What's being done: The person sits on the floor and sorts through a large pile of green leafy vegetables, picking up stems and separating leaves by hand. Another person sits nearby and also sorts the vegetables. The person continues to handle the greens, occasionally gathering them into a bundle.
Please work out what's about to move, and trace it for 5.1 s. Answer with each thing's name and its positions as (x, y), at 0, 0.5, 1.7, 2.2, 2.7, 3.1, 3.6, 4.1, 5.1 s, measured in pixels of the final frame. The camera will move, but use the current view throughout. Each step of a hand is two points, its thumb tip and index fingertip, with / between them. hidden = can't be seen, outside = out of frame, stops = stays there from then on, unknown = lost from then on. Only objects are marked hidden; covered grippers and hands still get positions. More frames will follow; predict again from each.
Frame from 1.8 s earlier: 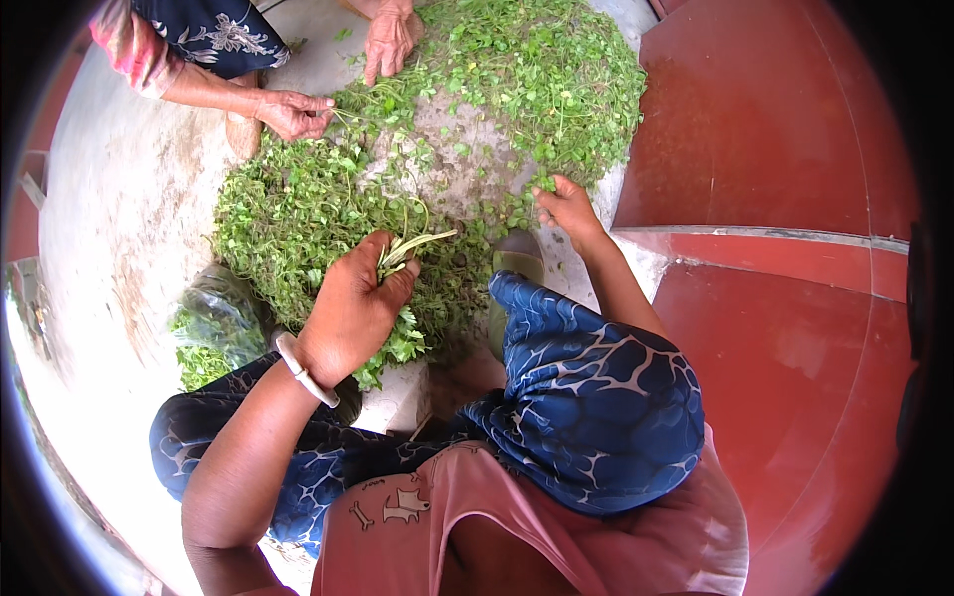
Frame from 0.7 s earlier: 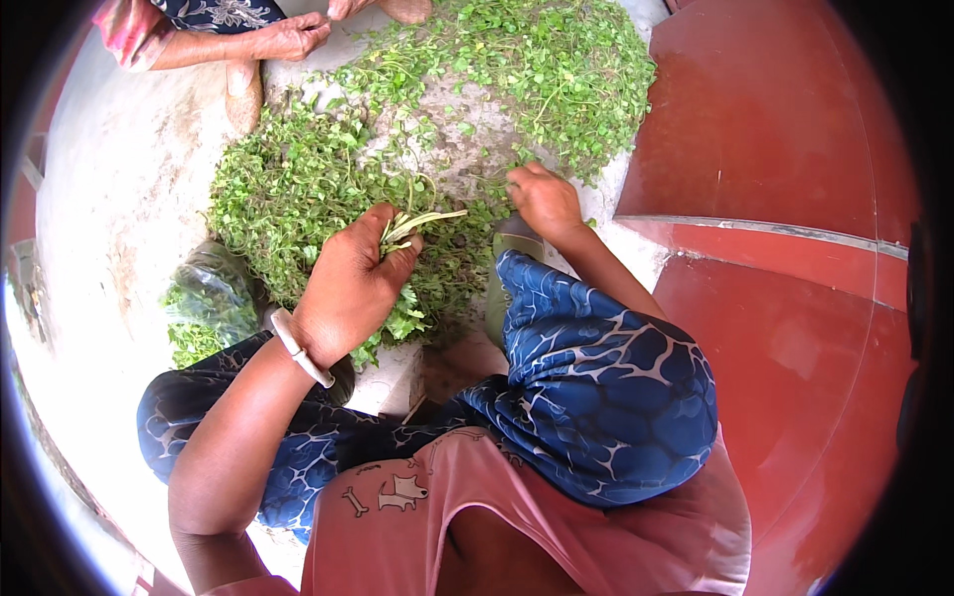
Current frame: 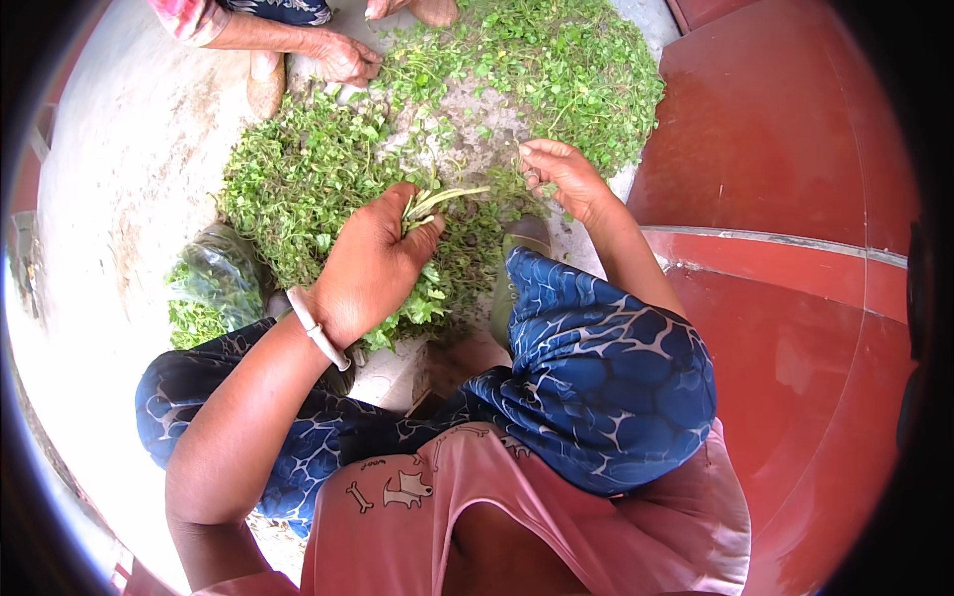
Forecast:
bunch of leafy green stems: (419, 256) (432, 243) (451, 247) (353, 205) (359, 226) (399, 234) (425, 237) (350, 188) (346, 213)
thin green sprig: (526, 168) (537, 158) (481, 205) hidden hidden hidden hidden hidden hidden
long-stemmed green sprig: hidden hidden hidden hidden hidden (486, 197) (456, 197) hidden hidden
left hand: (434, 227)/(422, 215) (459, 188)/(444, 176) (474, 192)/(475, 192) (353, 120)/(361, 129) (374, 158)/(379, 166) (438, 176)/(435, 164) (461, 197)/(454, 186) (356, 111)/(364, 116) (357, 128)/(355, 131)
right hand: (523, 153)/(517, 153) (548, 144)/(540, 141) (498, 171)/(483, 170) (531, 205)/(532, 200) (517, 180)/(516, 174) (514, 157)/(516, 156) (469, 179)/(465, 169) (507, 207)/(509, 196) (454, 170)/(456, 165)

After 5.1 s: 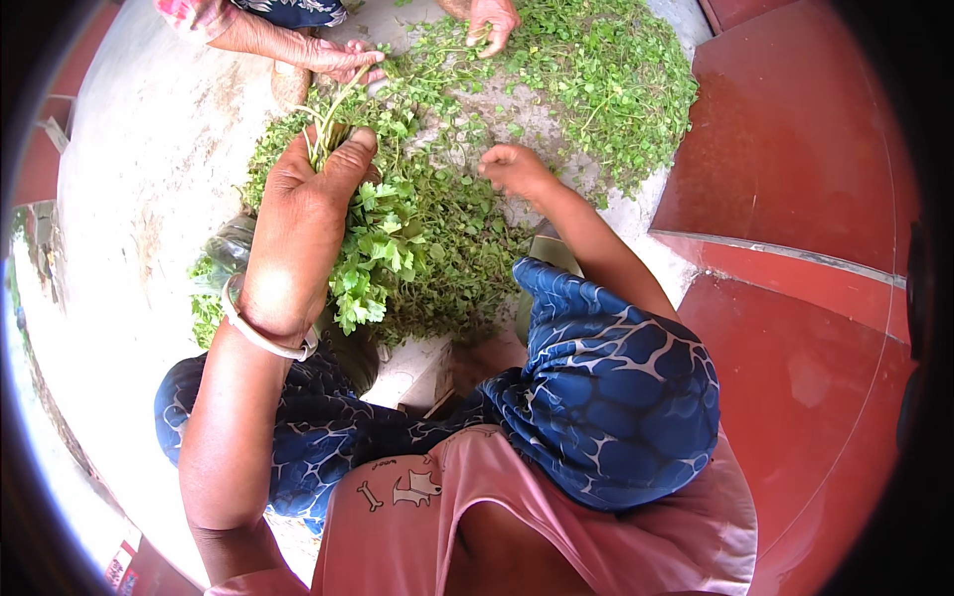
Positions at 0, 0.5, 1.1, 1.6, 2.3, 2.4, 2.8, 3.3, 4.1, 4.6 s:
bunch of leafy green stems: (365, 221) (387, 237) (440, 238) (426, 231) (406, 242) (418, 245) (425, 251) (405, 245) (382, 250) (428, 265)
left hand: (376, 132)/(375, 135) (424, 162)/(421, 160) (469, 173)/(469, 176) (456, 168)/(457, 157) (443, 176)/(442, 171) (451, 194)/(452, 188) (449, 213)/(439, 212) (428, 183)/(431, 183) (402, 182)/(398, 183) (454, 235)/(446, 225)
right hand: (481, 169)/(483, 164) (518, 156)/(513, 159) (490, 196)/(484, 197) (484, 211)/(473, 199) (511, 179)/(499, 148) (484, 179)/(467, 140) (461, 199)/(458, 196) (506, 201)/(494, 188) (514, 216)/(508, 204) (499, 246)/(494, 247)

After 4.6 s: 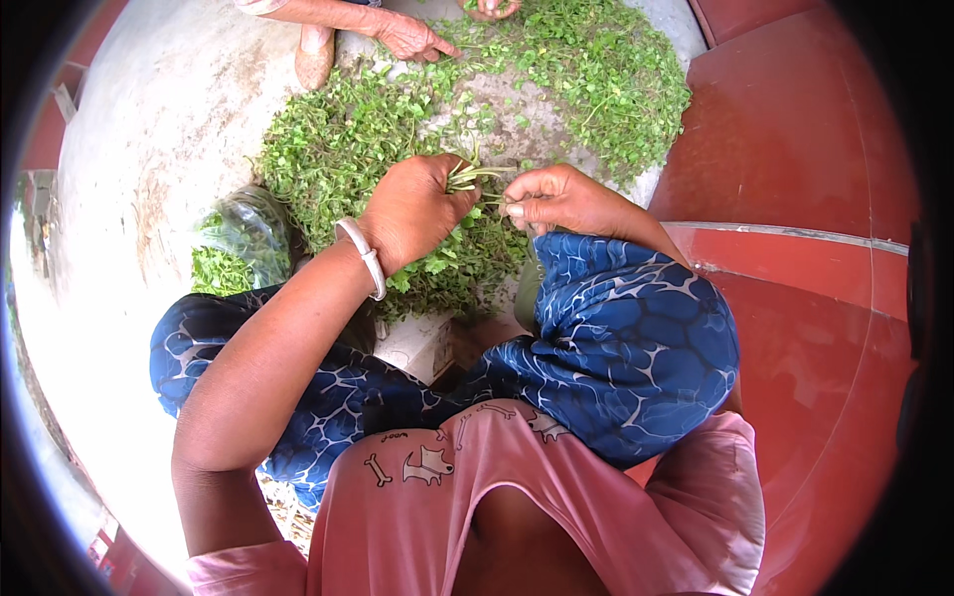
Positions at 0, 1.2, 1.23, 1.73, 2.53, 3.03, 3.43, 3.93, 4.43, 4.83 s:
bunch of leafy green stems: (447, 223) (451, 222) (452, 223) (455, 232) (458, 244) (459, 241) (459, 230) (466, 240) (464, 236) (470, 244)
thin green sprig: hidden hidden hidden hidden hidden (586, 124) (560, 157) (526, 206) hidden hidden
left hand: (475, 196)/(466, 189) (467, 185)/(460, 193) (471, 189)/(464, 196) (478, 200)/(469, 210) (476, 218)/(469, 212) (477, 220)/(467, 213) (476, 205)/(459, 206) (484, 225)/(477, 197) (459, 239)/(466, 212) (463, 246)/(467, 227)
right hand: (512, 213)/(506, 216) (554, 165)/(564, 145) (570, 151)/(582, 133) (578, 166)/(573, 166) (527, 192)/(528, 179) (573, 135)/(577, 142) (560, 178)/(559, 179) (542, 233)/(538, 230) (545, 155)/(549, 164) (532, 159)/(539, 160)

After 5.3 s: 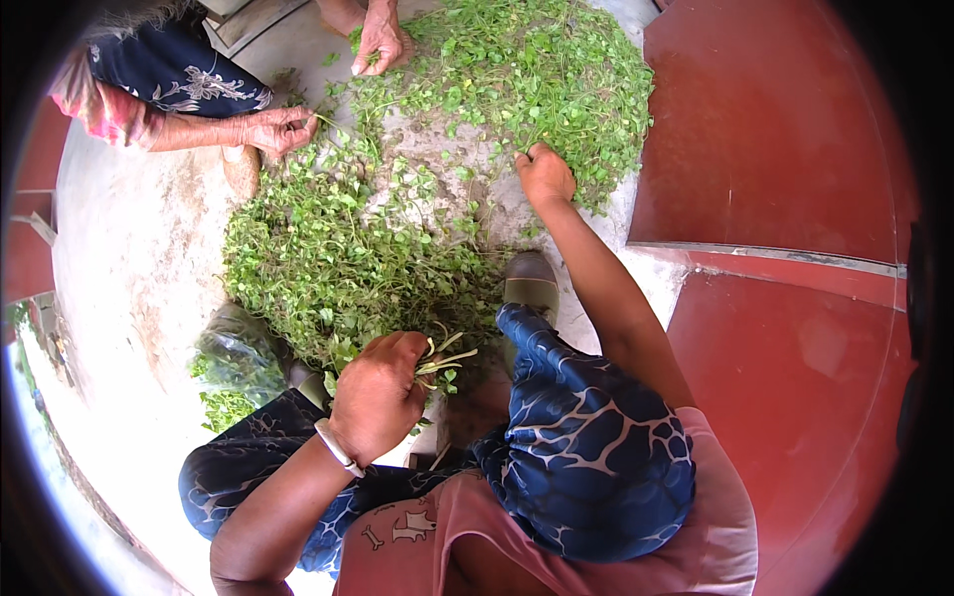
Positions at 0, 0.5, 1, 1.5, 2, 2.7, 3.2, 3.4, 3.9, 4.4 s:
bunch of leafy green stems: (426, 370) (402, 361) (383, 349) (401, 360) (414, 371) (426, 375) (409, 389) (408, 385) (412, 380) (400, 359)
leafy green sprig: hidden (500, 219) (496, 226) (454, 301) (447, 318) hidden hidden hidden hidden hidden
left hand: (419, 379)/(421, 352) (399, 347)/(392, 330) (392, 299)/(376, 290) (423, 319)/(413, 313) (435, 342)/(426, 342) (426, 330)/(433, 321) (426, 353)/(424, 352) (423, 350)/(417, 346) (425, 355)/(419, 342) (415, 297)/(415, 295)
right hand: (519, 156)/(532, 159) (522, 227)/(523, 227) (545, 228)/(540, 225) (480, 303)/(471, 288) (476, 310)/(463, 304) (467, 338)/(464, 334) (514, 257)/(518, 250) (514, 222)/(512, 209) (501, 213)/(486, 200) (500, 226)/(495, 211)

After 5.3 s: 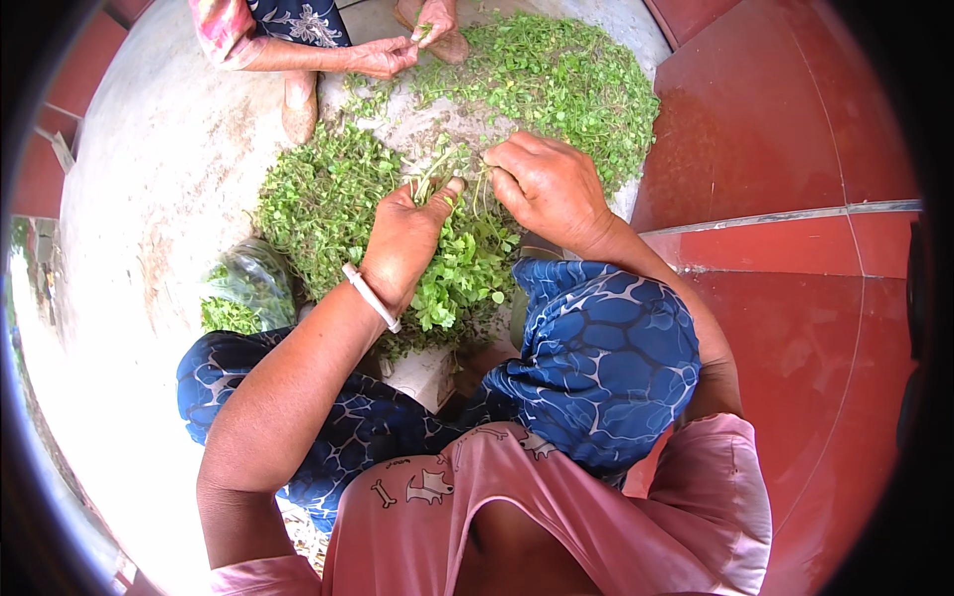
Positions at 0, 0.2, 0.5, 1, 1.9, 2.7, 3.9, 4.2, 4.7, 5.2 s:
bunch of leafy green stems: (452, 253) (457, 255) (460, 254) (446, 248) (146, 264) (153, 339) (185, 324) (192, 324) (195, 310) (175, 361)
left hand: (460, 184)/(467, 185) (474, 188)/(478, 192) (482, 198)/(485, 200) (450, 191)/(449, 191) (87, 227)/(110, 205) (109, 340)/(113, 319) (138, 311)/(149, 287) (142, 311)/(146, 295) (144, 313)/(155, 288) (145, 363)/(148, 341)
right hand: (502, 175)/(511, 169) (501, 177)/(511, 174) (501, 182)/(511, 178) (506, 192)/(507, 185) (523, 228)/(520, 215) (220, 349)/(226, 319) (220, 353)/(216, 331) (249, 322)/(244, 304) (358, 286)/(411, 253) (405, 279)/(413, 244)

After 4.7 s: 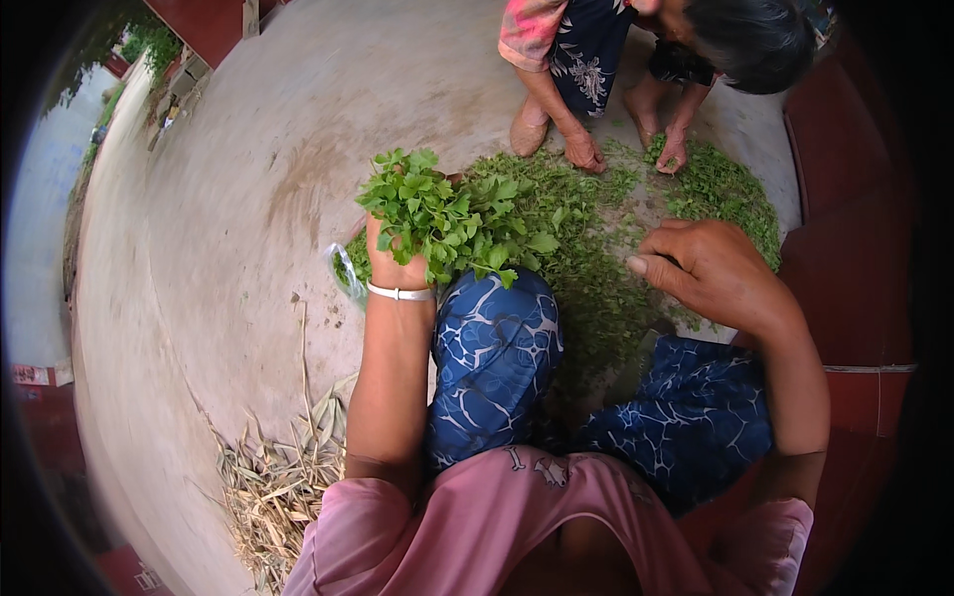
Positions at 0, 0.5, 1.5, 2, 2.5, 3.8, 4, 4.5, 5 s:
bunch of leafy green stems: (435, 213) (320, 244) (484, 198) (488, 200) (433, 190) (382, 253) (384, 262) (374, 255) (374, 255)
left hand: (375, 179)/(414, 169) (292, 226)/(312, 210) (446, 169)/(478, 157) (447, 167)/(487, 154) (395, 172)/(424, 156) (356, 249)/(351, 256) (351, 260)/(345, 265) (361, 251)/(343, 247) (404, 282)/(383, 277)
right hand: (642, 268)/(667, 270) (649, 285)/(653, 269) (530, 214)/(545, 195) (596, 192)/(613, 199) (626, 248)/(627, 224) (618, 291)/(613, 271) (618, 292)/(611, 271) (616, 295)/(609, 275) (608, 299)/(602, 280)

